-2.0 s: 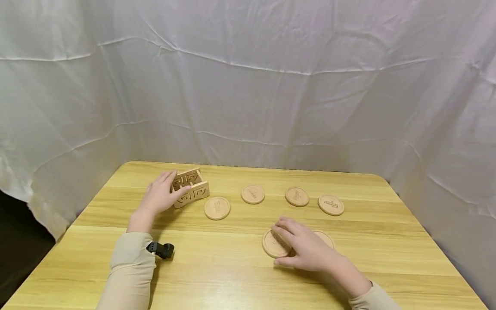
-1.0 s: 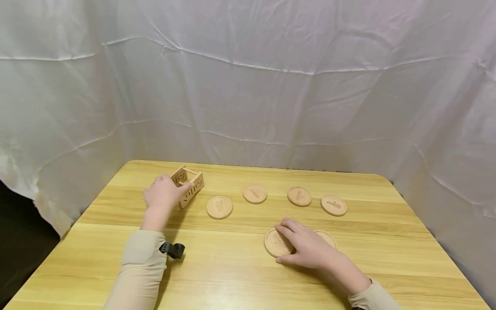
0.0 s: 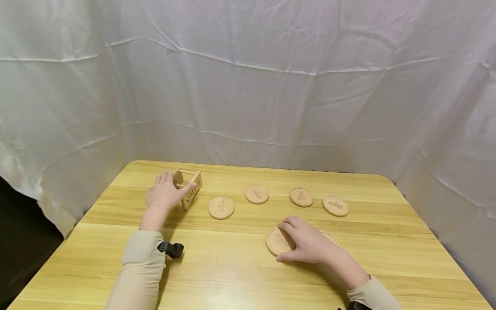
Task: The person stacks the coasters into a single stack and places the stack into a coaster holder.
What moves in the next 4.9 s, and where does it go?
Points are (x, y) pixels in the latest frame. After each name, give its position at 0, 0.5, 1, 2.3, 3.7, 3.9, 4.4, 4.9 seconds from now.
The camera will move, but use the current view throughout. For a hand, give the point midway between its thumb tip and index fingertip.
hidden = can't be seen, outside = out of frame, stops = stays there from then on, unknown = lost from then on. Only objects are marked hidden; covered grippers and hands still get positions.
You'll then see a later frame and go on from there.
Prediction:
round wooden coaster: (281, 241) (282, 241) (294, 240) (327, 241) stops
right hand: (278, 241) (279, 242) (292, 240) (324, 240) (324, 242) (324, 242) (326, 236) (329, 221)

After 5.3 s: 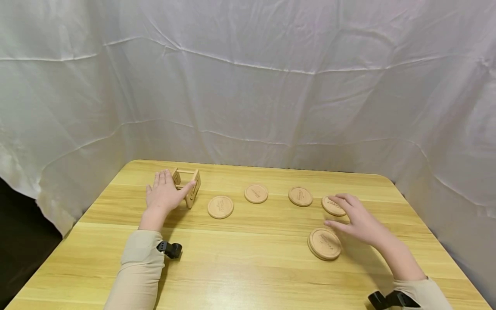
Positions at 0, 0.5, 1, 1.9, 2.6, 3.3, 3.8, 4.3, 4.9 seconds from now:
round wooden coaster with dark lettering: (334, 205) (334, 205) (334, 205) (334, 204) (334, 204) (335, 203) (336, 205) (332, 210) (332, 223)
right hand: (328, 210) (326, 201) (326, 199) (335, 203) (336, 204) (337, 202) (338, 205) (334, 210) (332, 224)

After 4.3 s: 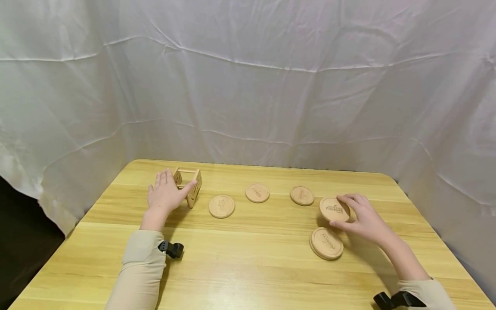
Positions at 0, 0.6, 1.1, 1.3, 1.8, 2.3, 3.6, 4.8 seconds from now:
round wooden coaster with dark lettering: (334, 209) (333, 222) (331, 233) (331, 236) (330, 239) stops
right hand: (336, 210) (334, 223) (332, 234) (331, 237) (331, 239) (329, 240) (329, 240) (326, 218)

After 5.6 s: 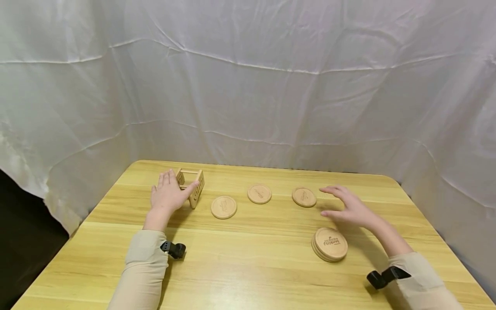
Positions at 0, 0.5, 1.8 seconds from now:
right hand: (322, 201) (317, 196) (307, 196)

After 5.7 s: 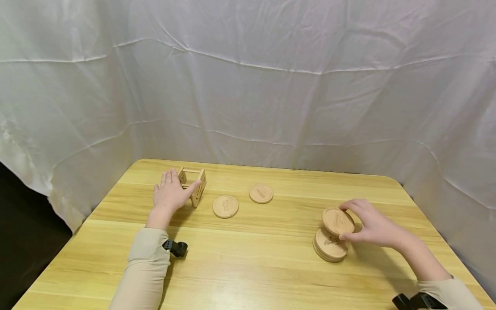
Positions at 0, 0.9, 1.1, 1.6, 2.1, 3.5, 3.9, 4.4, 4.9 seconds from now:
round wooden coaster: (338, 221) (335, 236) (334, 238) (334, 240) stops
right hand: (340, 223) (336, 238) (336, 239) (336, 241) (335, 241) (336, 237) (335, 234) (318, 230) (296, 222)

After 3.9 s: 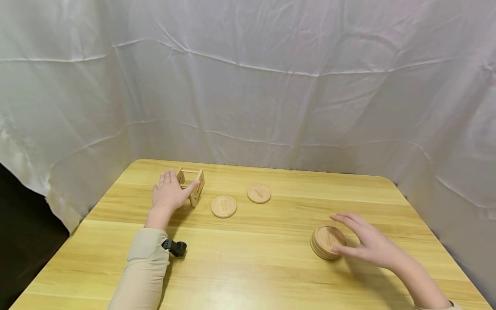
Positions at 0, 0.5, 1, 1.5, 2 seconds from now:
right hand: (332, 232) (316, 228) (294, 220) (268, 207) (254, 194)

